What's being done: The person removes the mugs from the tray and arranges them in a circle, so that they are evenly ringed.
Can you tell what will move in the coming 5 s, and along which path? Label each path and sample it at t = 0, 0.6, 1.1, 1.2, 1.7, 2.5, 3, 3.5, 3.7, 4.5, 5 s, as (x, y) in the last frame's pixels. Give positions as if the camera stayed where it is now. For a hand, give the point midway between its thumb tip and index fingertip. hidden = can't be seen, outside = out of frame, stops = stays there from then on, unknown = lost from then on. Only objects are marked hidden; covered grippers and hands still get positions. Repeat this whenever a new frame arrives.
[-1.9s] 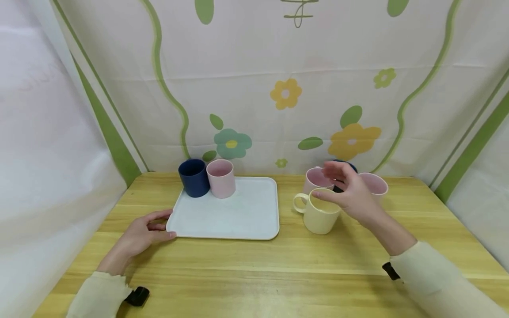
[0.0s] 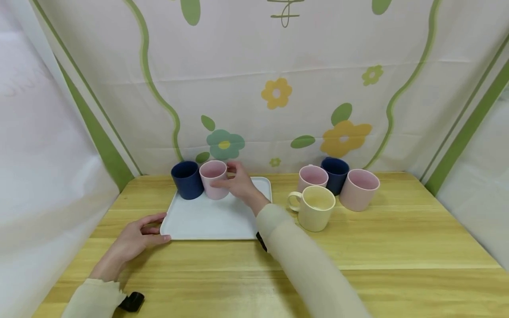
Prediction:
pink mug: (214, 179) (214, 179) (216, 181) (217, 182) (224, 189) (227, 191) (226, 192) (227, 186) (231, 179) (286, 167) (343, 175)
right hand: (216, 173) (210, 174) (212, 175) (213, 176) (221, 184) (224, 184) (222, 187) (224, 180) (228, 174) (284, 162) (344, 166)

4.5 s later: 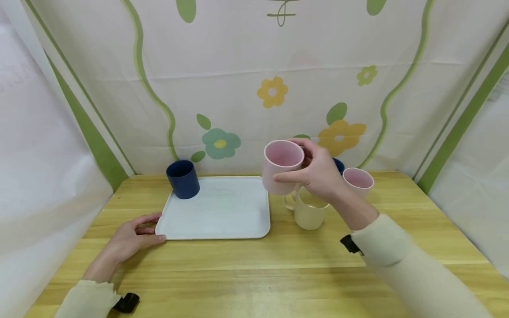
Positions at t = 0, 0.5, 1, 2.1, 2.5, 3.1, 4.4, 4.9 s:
pink mug: (282, 166) (339, 173) (364, 189) (365, 210) stops
right hand: (280, 160) (340, 164) (367, 182) (368, 201) (371, 205) (379, 200) (273, 164) (230, 162)

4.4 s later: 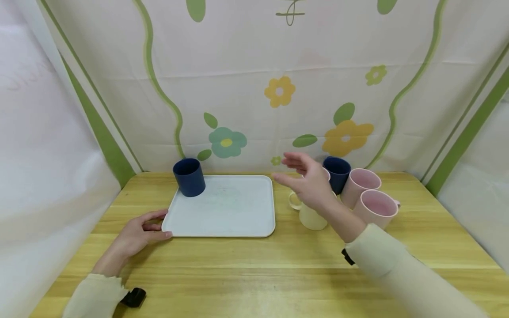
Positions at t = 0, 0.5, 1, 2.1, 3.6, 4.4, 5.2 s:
navy blue mug: (189, 178) (189, 178) (189, 178) (189, 177) (188, 177) (202, 185) (206, 186)
right hand: (279, 164) (236, 162) (212, 165) (192, 170) (186, 169) (201, 179) (203, 179)

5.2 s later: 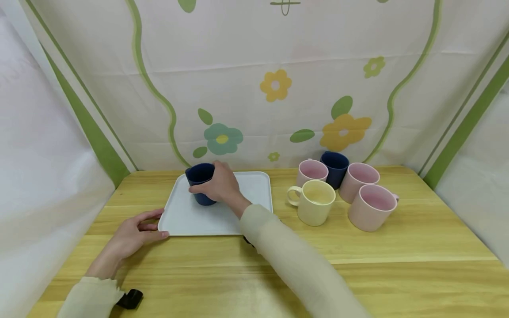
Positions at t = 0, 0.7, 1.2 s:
navy blue mug: (202, 184) (239, 180) (288, 191)
right hand: (199, 177) (232, 174) (283, 187)

